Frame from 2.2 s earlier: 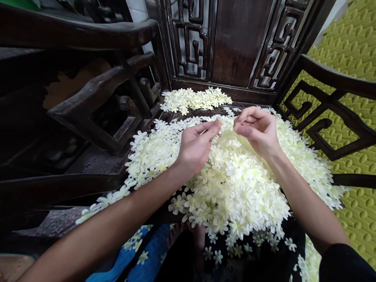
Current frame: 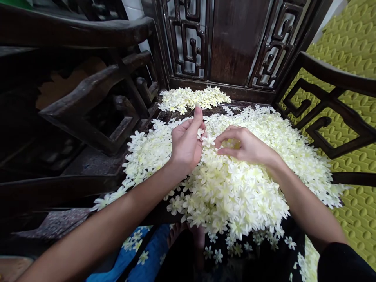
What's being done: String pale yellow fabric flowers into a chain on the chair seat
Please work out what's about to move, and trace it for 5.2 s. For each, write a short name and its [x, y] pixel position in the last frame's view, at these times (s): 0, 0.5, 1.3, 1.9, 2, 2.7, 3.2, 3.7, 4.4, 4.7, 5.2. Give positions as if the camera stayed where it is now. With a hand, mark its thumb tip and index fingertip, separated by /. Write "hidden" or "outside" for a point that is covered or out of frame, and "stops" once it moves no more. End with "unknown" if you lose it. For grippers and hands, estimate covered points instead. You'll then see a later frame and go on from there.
pale yellow fabric flower bunch: [208, 140] [229, 126] [221, 125] [223, 127] [223, 127] [224, 127] [223, 128] [223, 128] [230, 120] [226, 125] [221, 121]
left hand: [201, 106]/[202, 127] [222, 121]/[224, 127] [221, 121]/[219, 124] [224, 124]/[221, 125] [224, 124]/[221, 125] [224, 125]/[222, 125] [224, 124]/[222, 126] [224, 124]/[222, 127] [221, 121]/[218, 125] [225, 127]/[221, 124] [220, 120]/[215, 123]
right hand: [218, 153]/[213, 147] [232, 125]/[237, 113] [231, 124]/[239, 114] [228, 133]/[230, 118] [229, 133]/[230, 118] [229, 134]/[231, 119] [228, 133]/[230, 120] [228, 133]/[230, 120] [238, 120]/[242, 114] [228, 129]/[233, 119] [252, 112]/[248, 114]

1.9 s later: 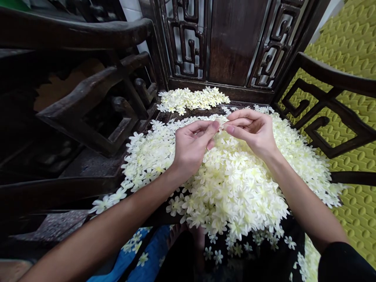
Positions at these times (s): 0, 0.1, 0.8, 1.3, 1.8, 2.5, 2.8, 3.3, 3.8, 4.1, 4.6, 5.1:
pale yellow fabric flower bunch: [222, 128] [222, 128] [222, 128] [222, 128] [222, 129] [229, 121] [225, 125] [220, 122] [208, 143] [212, 143] [221, 125] [222, 126]
left hand: [222, 124]/[220, 125] [222, 124]/[219, 126] [223, 125]/[220, 126] [223, 124]/[220, 126] [223, 125]/[221, 127] [220, 122]/[217, 126] [223, 128]/[220, 125] [219, 121]/[214, 123] [198, 108]/[218, 126] [203, 113]/[221, 121] [219, 123]/[214, 120] [219, 124]/[217, 123]
right hand: [227, 133]/[228, 118] [227, 133]/[229, 119] [227, 134]/[229, 120] [227, 134]/[228, 120] [227, 133]/[229, 120] [237, 120]/[240, 114] [226, 129]/[232, 120] [250, 112]/[246, 115] [217, 154]/[218, 140] [216, 159]/[215, 141] [223, 131]/[229, 120] [225, 130]/[228, 122]

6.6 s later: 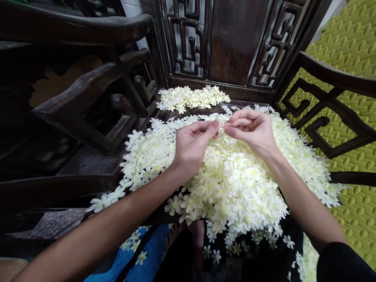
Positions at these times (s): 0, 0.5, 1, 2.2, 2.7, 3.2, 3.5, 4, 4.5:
pale yellow fabric flower bunch: [221, 127] [218, 121] [217, 121] [228, 125] [224, 120] [223, 123] [223, 122] [222, 125] [222, 125]
left hand: [221, 124]/[219, 124] [217, 121]/[217, 124] [217, 121]/[217, 123] [228, 127]/[228, 127] [220, 121]/[219, 121] stops
right hand: [225, 134]/[229, 121] [240, 124]/[240, 116] [231, 131]/[238, 118] [231, 123]/[237, 117] [234, 127]/[237, 119] [227, 135]/[232, 121] [240, 127]/[240, 118] [226, 136]/[229, 119] [225, 137]/[229, 119]

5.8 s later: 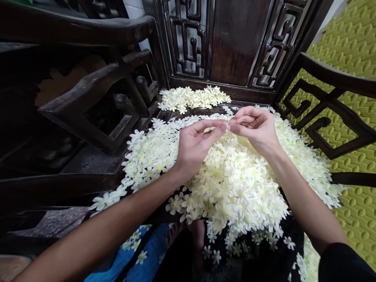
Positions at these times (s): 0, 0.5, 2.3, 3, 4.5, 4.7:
pale yellow fabric flower bunch: [228, 127] [235, 122] hidden hidden hidden hidden
left hand: [226, 127]/[225, 123] [220, 126]/[218, 122] [220, 128]/[216, 145] [191, 106]/[179, 95] [235, 144]/[245, 125] [236, 143]/[245, 125]
right hand: [230, 131]/[235, 118] [236, 131]/[237, 119] [186, 111]/[189, 108] [191, 95]/[191, 92] [234, 145]/[229, 138] [231, 142]/[231, 140]

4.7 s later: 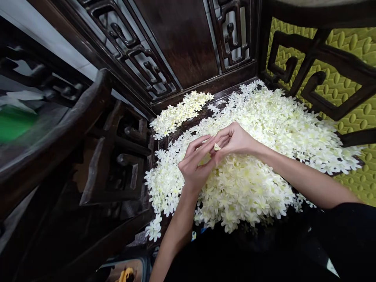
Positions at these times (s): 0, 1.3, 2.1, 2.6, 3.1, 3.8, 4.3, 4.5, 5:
small pale yellow fabric flower: [217, 146] [210, 149] [211, 149] [210, 144] [210, 142] [212, 141] [214, 148] stops
right hand: [213, 160]/[217, 152] [211, 156]/[207, 158] [212, 154]/[202, 150] [213, 152]/[201, 150] [212, 150]/[204, 142] [211, 149]/[203, 147] [212, 152]/[210, 156] [209, 142]/[213, 158] [212, 151]/[209, 154]

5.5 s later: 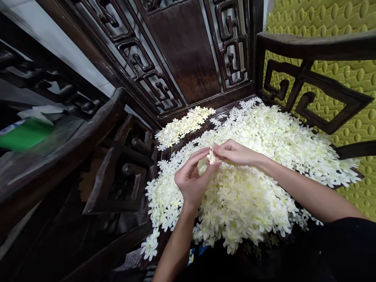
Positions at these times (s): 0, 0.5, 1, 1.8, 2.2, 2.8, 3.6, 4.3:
small pale yellow fabric flower: [211, 157] [205, 153] [203, 155] [204, 156] stops
left hand: [218, 164]/[208, 152] [203, 156]/[202, 151] [199, 156]/[201, 153] [200, 156]/[202, 154] [201, 157]/[203, 154] [202, 158]/[204, 155] stops
right hand: [211, 145]/[216, 165] [212, 159]/[210, 149] [211, 159]/[207, 151] [210, 160]/[207, 153] [212, 155]/[207, 152] [213, 155]/[208, 153] [213, 154]/[214, 146] [212, 158]/[214, 149]

